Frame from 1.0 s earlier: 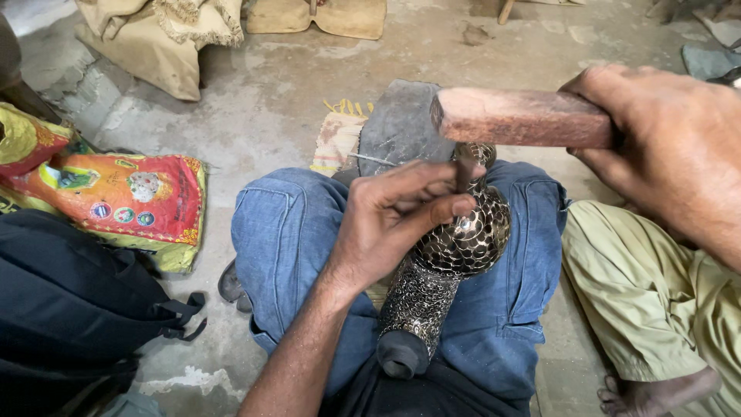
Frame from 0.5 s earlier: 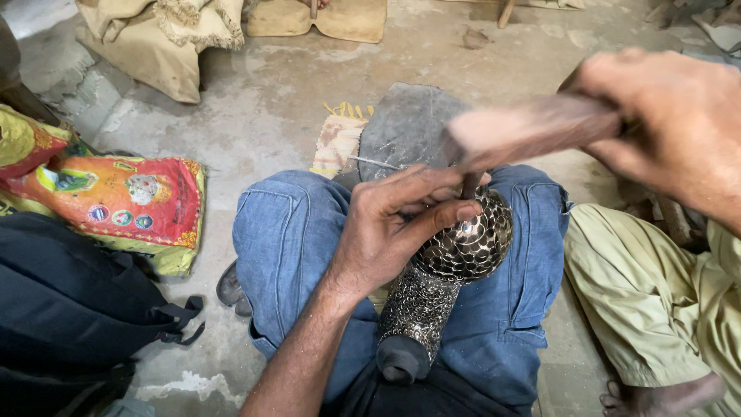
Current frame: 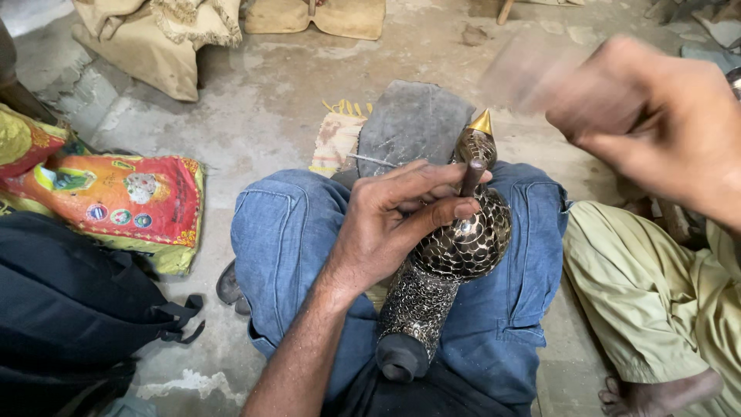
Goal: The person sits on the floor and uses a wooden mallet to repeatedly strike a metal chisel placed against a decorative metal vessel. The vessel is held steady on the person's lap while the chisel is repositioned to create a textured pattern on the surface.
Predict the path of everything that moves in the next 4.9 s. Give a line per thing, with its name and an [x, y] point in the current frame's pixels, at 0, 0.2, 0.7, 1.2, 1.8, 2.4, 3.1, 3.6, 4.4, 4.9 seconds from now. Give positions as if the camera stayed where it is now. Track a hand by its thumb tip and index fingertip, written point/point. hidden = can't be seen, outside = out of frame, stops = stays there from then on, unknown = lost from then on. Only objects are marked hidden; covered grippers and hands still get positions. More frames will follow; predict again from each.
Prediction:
wooden block mallet: [565, 89] [542, 126] [610, 61] [555, 78] [616, 65] [541, 133] [533, 145] [533, 150] [631, 93] [562, 114]
small metal chisel: [470, 182] [469, 183] [469, 181] [471, 178] [472, 177] [470, 181] [466, 189] [464, 191] [473, 182] [394, 137]
left hand: [462, 211]/[467, 173] [468, 213]/[472, 178] [463, 212]/[474, 176] [462, 208]/[474, 172] [462, 204]/[473, 170] [462, 204]/[468, 166] [460, 204]/[467, 179] [461, 206]/[467, 178] [456, 205]/[468, 168] [414, 154]/[404, 118]
right hand: [580, 134]/[570, 96] [585, 142]/[583, 99] [563, 119]/[589, 93] [563, 159]/[554, 117] [551, 132]/[568, 121] [581, 146]/[575, 108] [571, 155]/[574, 124] [572, 159]/[576, 128] [570, 155]/[583, 144] [542, 160]/[571, 141]

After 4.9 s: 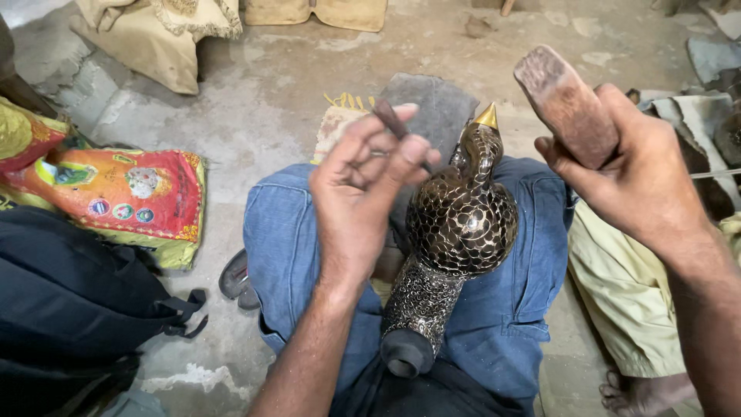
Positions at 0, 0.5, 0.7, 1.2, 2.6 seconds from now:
wooden block mallet: [570, 108] [531, 97] [522, 85] [512, 93] [562, 34]
small metal chisel: [399, 131] [446, 157] [461, 152] [468, 154] [468, 152]
left hand: [419, 149]/[410, 112] [464, 172]/[457, 130] [474, 173]/[457, 135] [480, 173]/[474, 144] [478, 176]/[471, 144]
right hand: [548, 155]/[578, 136] [559, 139]/[564, 98] [573, 123]/[565, 74] [573, 105]/[553, 57] [578, 107]/[589, 60]

